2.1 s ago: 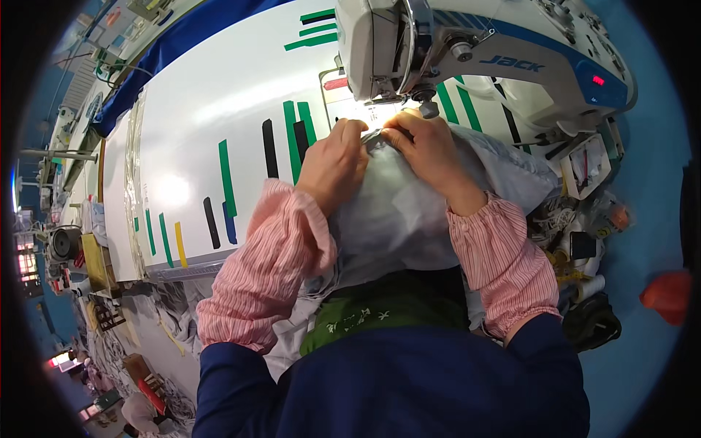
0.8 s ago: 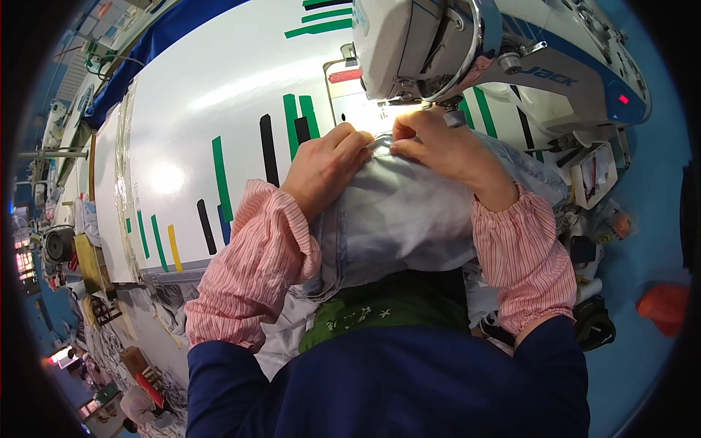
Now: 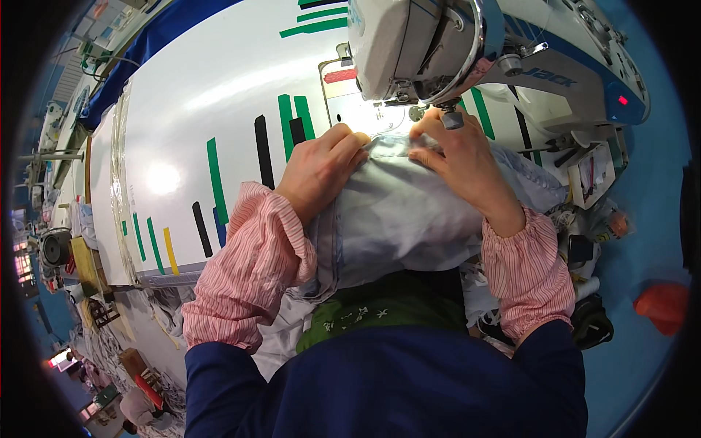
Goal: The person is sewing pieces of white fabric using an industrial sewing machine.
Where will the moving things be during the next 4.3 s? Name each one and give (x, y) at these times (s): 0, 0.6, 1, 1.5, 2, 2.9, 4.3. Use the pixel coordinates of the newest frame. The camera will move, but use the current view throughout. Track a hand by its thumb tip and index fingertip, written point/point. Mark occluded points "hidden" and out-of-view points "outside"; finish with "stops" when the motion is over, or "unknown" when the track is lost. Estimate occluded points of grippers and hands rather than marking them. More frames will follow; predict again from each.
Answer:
left hand: (366, 155)/(366, 142) (361, 154)/(371, 143) (351, 159)/(368, 148) (350, 162)/(367, 152) (355, 167)/(369, 153) (346, 145)/(369, 138) (344, 116)/(344, 110)
right hand: (411, 158)/(420, 138) (430, 160)/(429, 155) (412, 181)/(417, 166) (399, 150)/(401, 144) (410, 154)/(407, 145) (393, 132)/(400, 123) (415, 104)/(401, 83)

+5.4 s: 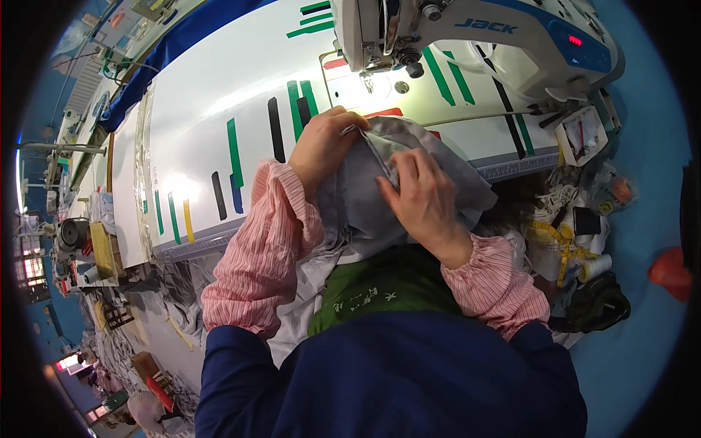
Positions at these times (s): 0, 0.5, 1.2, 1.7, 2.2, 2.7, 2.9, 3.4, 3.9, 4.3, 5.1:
white fabric piece: (372, 192) (390, 208) (421, 253) (425, 261) (428, 261) (440, 265) (445, 270) (423, 304) (396, 190) (395, 173) (396, 168)
left hand: (355, 136)/(363, 127) (371, 188)/(366, 176) (386, 264)/(381, 260) (380, 262)/(380, 260) (388, 267)/(388, 262) (396, 269)/(402, 265) (409, 276)/(413, 263) (390, 341)/(403, 343) (357, 117)/(352, 117) (352, 101)/(342, 103) (350, 98)/(343, 99)
right hand: (385, 180)/(392, 163) (439, 189)/(439, 188) (464, 257)/(465, 250) (467, 271)/(464, 269) (470, 269)/(475, 267) (491, 265)/(506, 270) (492, 267)/(509, 273) (475, 337)/(496, 344) (405, 110)/(417, 108) (399, 96)/(413, 88) (400, 88)/(408, 82)

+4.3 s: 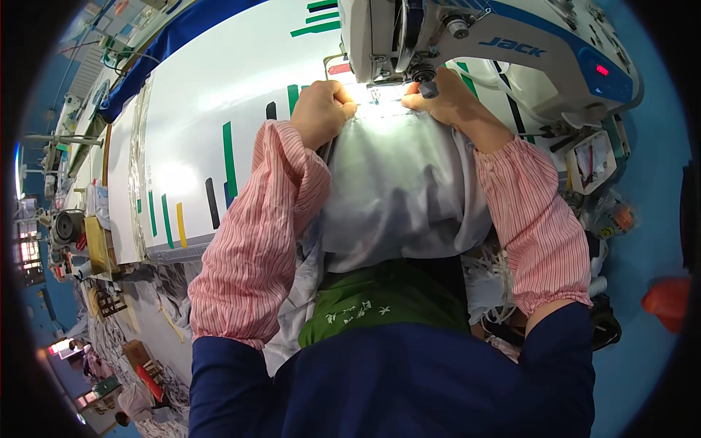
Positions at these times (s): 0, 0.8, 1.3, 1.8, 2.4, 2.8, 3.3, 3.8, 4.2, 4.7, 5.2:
white fabric piece: (396, 188) (398, 183) (398, 179) (400, 185) (397, 190) (393, 184) (394, 182) (418, 194) (406, 189) (270, 178) (276, 144)
left hand: (356, 109)/(345, 111) (355, 106)/(347, 106) (353, 96)/(348, 99) (354, 107)/(350, 108) (357, 106)/(348, 103) (351, 95)/(345, 95) (351, 89)/(344, 89) (379, 248)/(382, 208) (301, 277)/(288, 259) (153, 143)/(137, 123) (191, 160)/(154, 143)
right hand: (406, 107)/(422, 99) (409, 99)/(417, 92) (409, 91)/(421, 77) (403, 90)/(409, 86) (404, 123)/(392, 115) (401, 110)/(387, 99) (402, 106)/(409, 97) (420, 154)/(408, 136) (502, 171)/(480, 159) (436, 204)/(426, 193) (368, 245)/(361, 240)

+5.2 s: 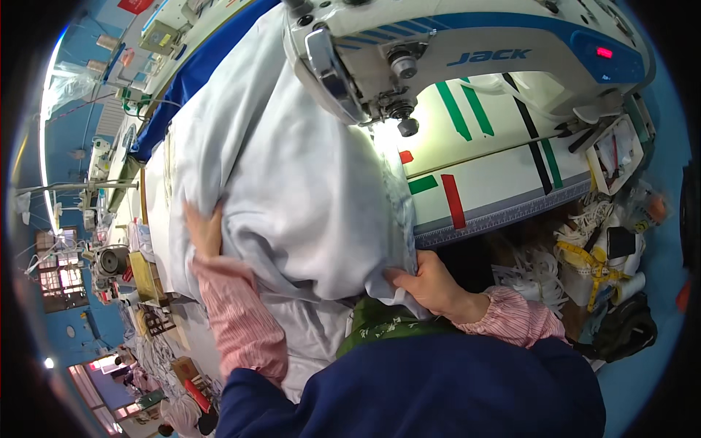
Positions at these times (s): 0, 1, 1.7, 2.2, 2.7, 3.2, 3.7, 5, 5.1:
white fabric piece: (296, 181) (274, 172) (286, 167) (291, 176) (278, 173) (269, 156) (287, 203) (273, 181) (272, 180)
left hand: (223, 199)/(186, 187) (351, 177)/(357, 145) (374, 175)/(380, 157) (374, 196)/(371, 185) (381, 190)/(390, 162) (368, 159)/(380, 147) (407, 270)/(416, 244) (388, 226)/(396, 206) (387, 219)/(395, 198)
right hand: (387, 271)/(382, 266) (385, 284)/(385, 277) (412, 275)/(416, 266) (398, 290)/(407, 272) (420, 278)/(424, 278) (416, 260)/(415, 264) (412, 266)/(410, 288) (423, 241)/(415, 232) (422, 237)/(414, 228)

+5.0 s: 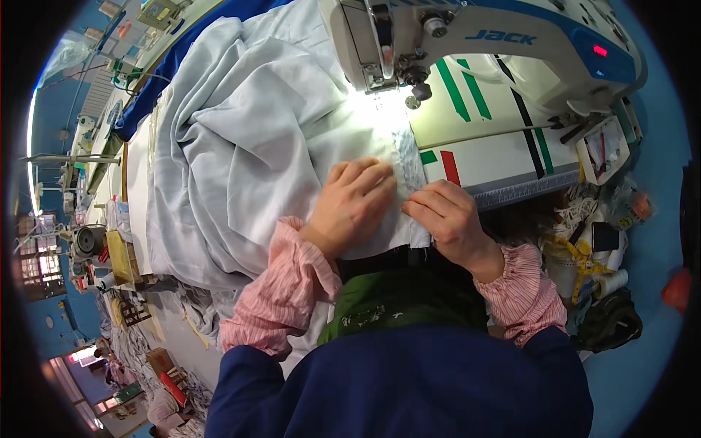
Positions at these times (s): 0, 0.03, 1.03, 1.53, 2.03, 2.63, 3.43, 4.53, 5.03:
white fabric piece: (268, 148) (268, 146) (240, 112) (250, 128) (257, 123) (264, 120) (245, 119) (237, 129) (248, 126)
left hand: (384, 201)/(394, 180) (383, 193)/(393, 172) (360, 123)/(357, 117) (385, 162)/(388, 144) (378, 144)/(380, 134) (383, 153)/(389, 142) (369, 139)/(374, 129) (367, 143)/(364, 130) (363, 142)/(367, 121)
right hand: (420, 217)/(413, 206) (419, 213)/(412, 202) (402, 145)/(390, 135) (435, 147)/(427, 137) (422, 158)/(403, 143) (426, 164)/(404, 148) (408, 128)/(394, 118) (384, 190)/(377, 184) (391, 205)/(382, 194)

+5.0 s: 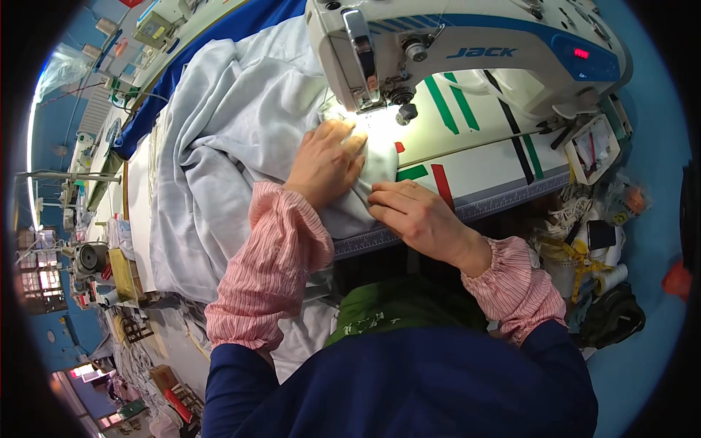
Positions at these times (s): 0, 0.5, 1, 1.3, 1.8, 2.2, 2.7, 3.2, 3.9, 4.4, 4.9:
white fabric piece: (246, 148) (249, 150) (249, 154) (253, 165) (248, 146) (252, 147) (251, 142) (255, 138) (247, 145) (245, 143) (246, 149)
small white fabric strip: hidden hidden hidden (465, 176) (380, 123) (378, 125) stops
left hand: (357, 159)/(360, 138) (354, 171)/(359, 151) (417, 206)/(426, 180) (456, 186)/(479, 159) (347, 143)/(351, 136) (343, 141)/(349, 130) (343, 143)/(355, 127) (342, 144)/(355, 127) (343, 140)/(351, 130) (343, 135)/(348, 126) (346, 145)/(354, 131)
right hand: (387, 219)/(377, 209) (463, 86)/(467, 83) (482, 65)/(480, 60) (473, 187)/(473, 179) (424, 126)/(418, 123) (420, 128)/(414, 116) (409, 143)/(424, 113) (426, 134)/(442, 106) (426, 135)/(439, 106) (399, 109)/(400, 105) (395, 122)/(406, 117)

